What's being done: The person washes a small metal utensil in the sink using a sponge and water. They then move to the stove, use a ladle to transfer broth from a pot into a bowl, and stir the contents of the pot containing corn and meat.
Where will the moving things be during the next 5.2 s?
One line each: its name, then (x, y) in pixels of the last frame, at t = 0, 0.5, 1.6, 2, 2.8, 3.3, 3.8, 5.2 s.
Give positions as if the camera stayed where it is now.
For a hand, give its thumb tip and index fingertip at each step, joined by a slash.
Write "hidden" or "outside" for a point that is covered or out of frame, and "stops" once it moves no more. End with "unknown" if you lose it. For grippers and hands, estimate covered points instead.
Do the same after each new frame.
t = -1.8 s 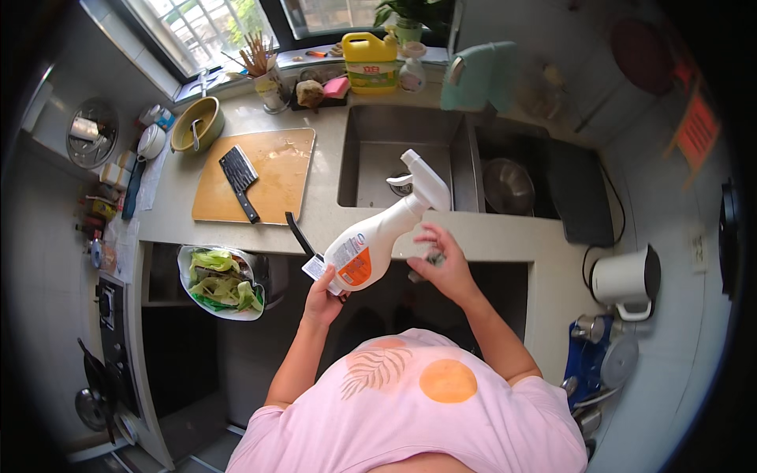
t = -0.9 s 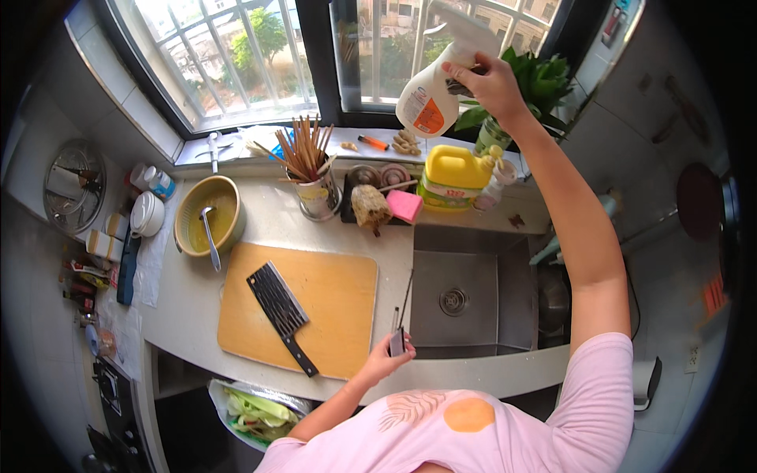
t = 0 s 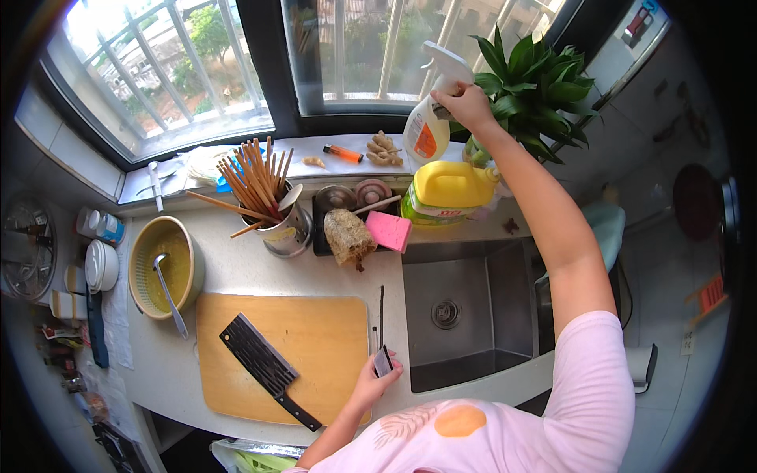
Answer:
plastic card with black stripe: (382, 363) (398, 373) (496, 331) (472, 323) (477, 306) (473, 306) (507, 301) (606, 284)
slim black peeler knife: (382, 328) (395, 338) (482, 308) (454, 301) (447, 297) (442, 302) (455, 301) (458, 315)
small thin metal utensil: (375, 341) (387, 346) (477, 309) (450, 305) (445, 305) (439, 307) hidden hidden
small gray-green scouring cloth: (444, 109) (468, 328) (506, 312) (513, 309) (485, 290) hidden hidden (485, 302)
left hand: (401, 368)/(394, 355) (411, 372)/(404, 358) (471, 316)/(494, 321) (457, 312)/(466, 315) (466, 308)/(460, 314) (458, 308)/(456, 315) (457, 305)/(462, 305) (459, 306)/(465, 307)
right hand: (432, 94)/(445, 91) (470, 322)/(468, 315) (554, 220)/(555, 212) (521, 293)/(513, 294) (483, 297)/(487, 290) (479, 299)/(473, 301) (513, 306)/(509, 302) (605, 290)/(604, 291)

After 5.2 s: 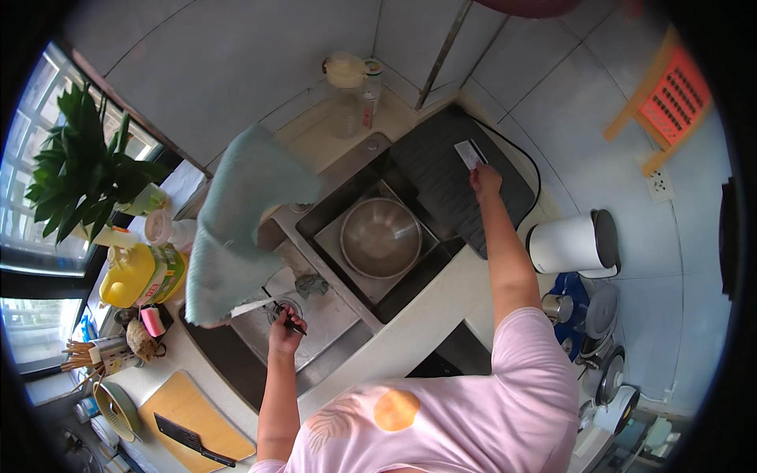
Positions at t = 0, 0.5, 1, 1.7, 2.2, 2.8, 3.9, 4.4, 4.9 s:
plastic card with black stripe: (471, 155) (522, 180) (516, 182) (507, 185) stops
slim black peeler knife: (286, 318) (279, 314) (282, 315) (290, 302) (303, 294) (317, 294) (314, 319) (325, 403) hidden
small thin metal utensil: hidden hidden hidden hidden (266, 291) (269, 287) hidden (284, 293) (286, 296)
left hand: (283, 308)/(287, 306) (281, 314)/(286, 310) (284, 315)/(288, 311) (291, 301)/(298, 292) (275, 286)/(280, 280) (277, 284)/(285, 278) (302, 306)/(303, 302) (294, 293)/(298, 295) (291, 295)/(295, 297)
right hand: (477, 162)/(477, 163) (526, 191)/(528, 188) (519, 185)/(519, 172) (296, 305)/(304, 313) (328, 302)/(333, 303) (349, 301)/(352, 304) (352, 337)/(340, 327) (337, 410)/(320, 400) unknown

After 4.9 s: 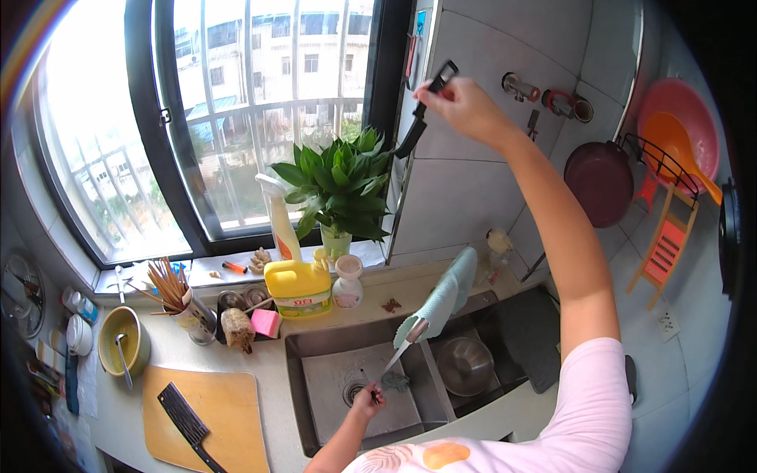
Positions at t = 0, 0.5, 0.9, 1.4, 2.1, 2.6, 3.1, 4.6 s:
slim black peeler knife: (423, 109) (400, 62) (409, 58) hidden hidden hidden hidden hidden
small thin metal utensil: (367, 381) (367, 383) (368, 382) (376, 367) (351, 387) (279, 382) (222, 277) (211, 275)
small gray-green scouring cloth: (395, 382) (395, 382) (395, 382) (395, 382) (390, 384) (381, 383) (390, 379) (376, 379)
left hand: (373, 382)/(375, 385) (373, 388)/(375, 389) (374, 387)/(377, 387) (383, 377)/(388, 374) (356, 399)/(355, 396) (283, 397)/(277, 393) (229, 298)/(224, 290) (361, 373)/(367, 375)
right hand: (428, 94)/(431, 98) (392, 51)/(394, 67) (403, 63)/(403, 76) (424, 407)/(431, 410) (402, 388)/(396, 378) (385, 381)/(383, 375) (387, 378)/(387, 371) (382, 372)/(382, 374)

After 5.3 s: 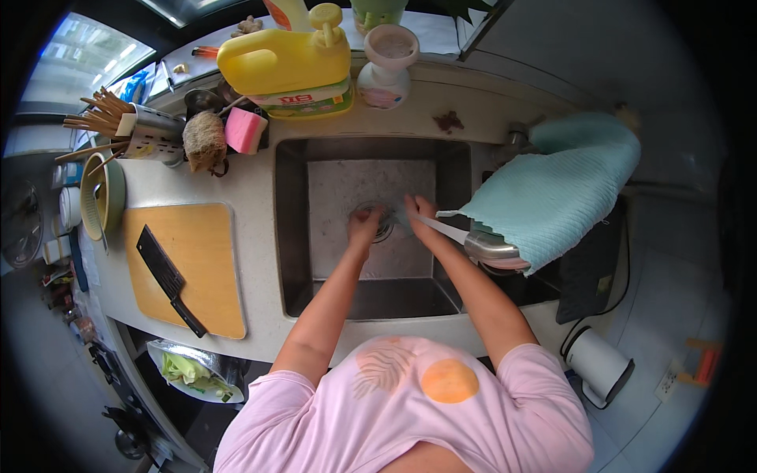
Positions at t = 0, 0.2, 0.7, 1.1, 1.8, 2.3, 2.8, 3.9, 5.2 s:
small gray-green scouring cloth: (393, 213) (396, 226) (390, 219) (398, 217) (413, 215) (406, 216) (400, 217) (406, 232) (397, 229)
left hand: (381, 210)/(382, 212) (385, 214)/(397, 218) (377, 206)/(385, 210) (400, 205)/(408, 207) (390, 208)/(394, 207) (408, 206)/(414, 208) (402, 225)/(396, 216) (391, 224)/(401, 217) (393, 216)/(401, 217)
right hand: (403, 206)/(407, 210) (415, 208)/(414, 206) (397, 216)/(401, 214) (394, 206)/(398, 210) (419, 216)/(419, 207) (403, 204)/(407, 206) (406, 216)/(405, 212) (428, 215)/(426, 209) (492, 219)/(489, 211)

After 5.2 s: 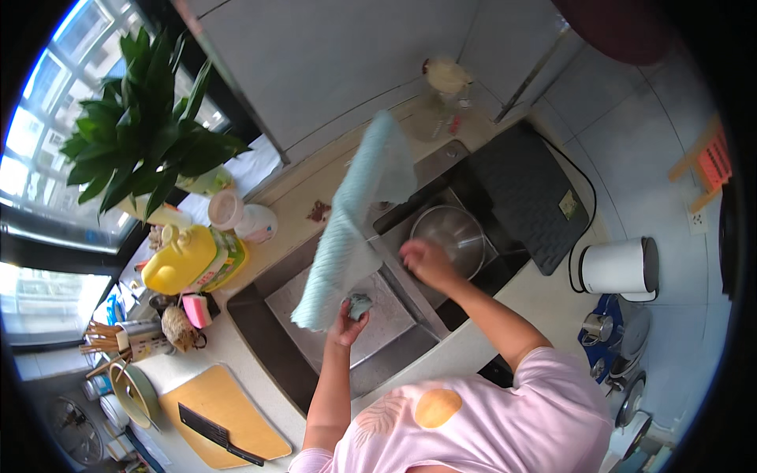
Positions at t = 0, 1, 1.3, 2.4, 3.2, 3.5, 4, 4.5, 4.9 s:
small gray-green scouring cloth: (358, 306) (360, 314) (364, 321) (355, 354) (362, 338) (365, 333) (385, 328) (404, 322) (496, 325)
left hand: (347, 299)/(355, 296) (348, 331)/(347, 309) (353, 338)/(349, 322) (343, 351)/(361, 321) (347, 307)/(352, 300) (346, 319)/(361, 307) (361, 330)/(370, 328) (396, 316)/(395, 302) (392, 364)/(388, 347)
right hand: (411, 252)/(405, 247) (361, 292)/(349, 300) (358, 304)/(346, 311) (354, 368)/(351, 374) (365, 330)/(369, 323) (363, 357)/(367, 356) (355, 380)/(373, 381) (415, 337)/(412, 318) (496, 332)/(494, 312)

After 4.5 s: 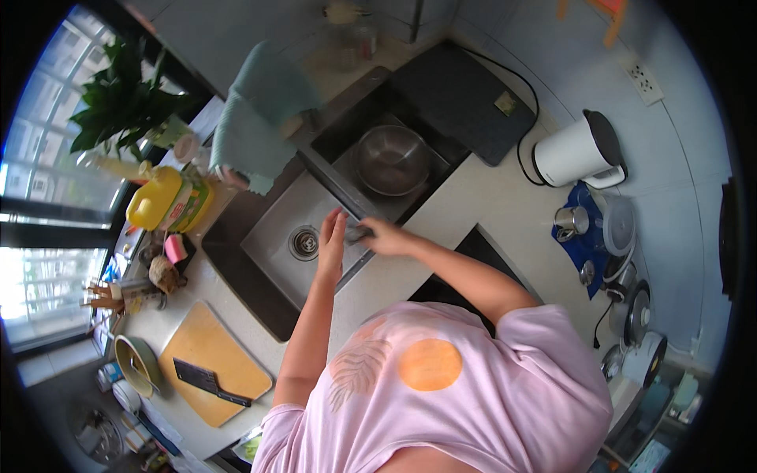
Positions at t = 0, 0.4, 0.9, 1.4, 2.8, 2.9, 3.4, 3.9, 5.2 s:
small gray-green scouring cloth: (357, 233) (440, 211) (452, 208) stops
tan bowl of broth with strainer insert: (137, 365) (137, 365) (137, 365) (137, 365) (138, 370) (136, 375) (168, 404) (343, 409) (669, 371)
metal ladle: (143, 375) (143, 375) (143, 375) (143, 375) (140, 366) (139, 371) (175, 409) (388, 433) (670, 401)
left hand: (337, 217)/(339, 210) (343, 266)/(337, 250) (246, 347)/(245, 337) (151, 390)/(155, 387) (151, 394)/(150, 384) (151, 400)/(149, 389) (186, 433)/(179, 418) (293, 435)/(291, 412) (664, 339)/(661, 328)
right hand: (365, 241)/(360, 225) (433, 212)/(426, 192) (309, 282)/(308, 285) (211, 366)/(215, 366) (147, 359)/(144, 350) (147, 364)/(143, 353) (195, 407)/(190, 375) (419, 433)/(415, 390) (649, 406)/(658, 403)

